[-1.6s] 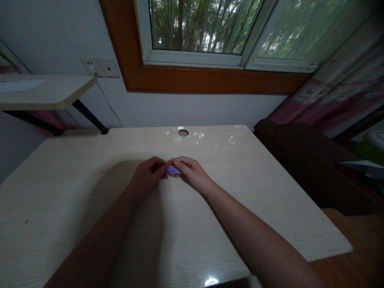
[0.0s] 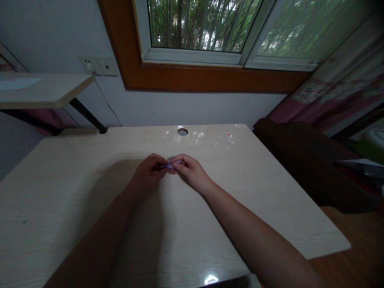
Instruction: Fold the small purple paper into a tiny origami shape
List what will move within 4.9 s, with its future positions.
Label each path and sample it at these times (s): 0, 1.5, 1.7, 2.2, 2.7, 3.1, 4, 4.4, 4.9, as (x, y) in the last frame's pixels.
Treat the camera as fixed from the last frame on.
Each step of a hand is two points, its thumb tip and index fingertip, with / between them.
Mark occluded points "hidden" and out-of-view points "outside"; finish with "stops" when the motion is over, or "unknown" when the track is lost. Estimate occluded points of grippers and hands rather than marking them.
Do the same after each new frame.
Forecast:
left hand: (169, 170)/(168, 165) (167, 167)/(165, 165) (166, 166)/(165, 165) (164, 164)/(163, 162) (166, 165)/(164, 162) (166, 164)/(164, 164) (165, 166)/(165, 167) (163, 168)/(164, 168) (160, 167)/(160, 167)
right hand: (173, 164)/(172, 164) (174, 165)/(173, 166) (175, 165)/(174, 165) (176, 162)/(176, 161) (175, 163)/(174, 163) (174, 166)/(171, 165) (173, 168)/(169, 169) (173, 169)/(167, 169) (173, 169)/(166, 168)

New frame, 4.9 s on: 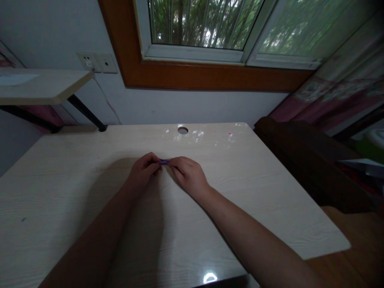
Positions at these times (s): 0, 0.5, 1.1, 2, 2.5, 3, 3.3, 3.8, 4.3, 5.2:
small folded purple paper: (164, 162) (168, 160) (169, 163) (168, 161) (168, 161) (168, 159) (166, 159) (168, 164) (169, 166) (171, 168)
left hand: (159, 165)/(159, 165) (158, 160)/(160, 153) (166, 164)/(166, 160) (162, 162)/(163, 159) (163, 162)/(164, 159) (159, 158)/(161, 155) (164, 162)/(161, 154) (166, 165)/(164, 157) (167, 164)/(166, 163) (168, 168)/(165, 163)
right hand: (172, 168)/(165, 167) (175, 164)/(172, 163) (172, 166)/(172, 162) (175, 162)/(174, 159) (174, 161)/(174, 160) (175, 160)/(175, 157) (172, 164)/(172, 161) stops

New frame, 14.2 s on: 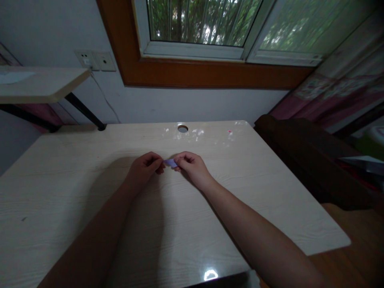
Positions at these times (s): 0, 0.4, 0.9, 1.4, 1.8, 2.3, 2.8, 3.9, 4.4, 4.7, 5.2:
left hand: (163, 160)/(162, 164) (170, 168)/(167, 160) (166, 163)/(165, 163) (169, 168)/(168, 163) (168, 166)/(166, 164) (170, 166)/(167, 162) (167, 162)/(165, 165) stops

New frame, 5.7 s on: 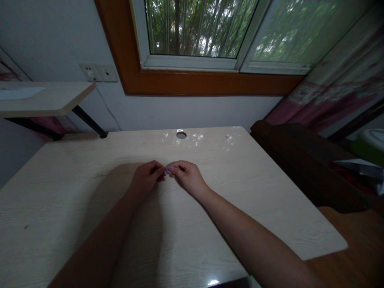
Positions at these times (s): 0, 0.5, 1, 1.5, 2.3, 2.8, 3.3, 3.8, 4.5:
small folded purple paper: (168, 170) (167, 165) (167, 167) (167, 168) (169, 162) (165, 165) (169, 168) stops
left hand: (164, 168)/(164, 173) (161, 164)/(160, 167) (166, 167)/(164, 166) (167, 169)/(164, 170) (158, 161)/(156, 160) (161, 163)/(159, 163) (166, 169)/(165, 168) (165, 167)/(164, 170) (168, 172)/(166, 173)
right hand: (170, 168)/(168, 171) (174, 164)/(172, 167) (171, 166)/(170, 166) (170, 169)/(168, 170) (177, 162)/(175, 163) (171, 170)/(169, 170) stops

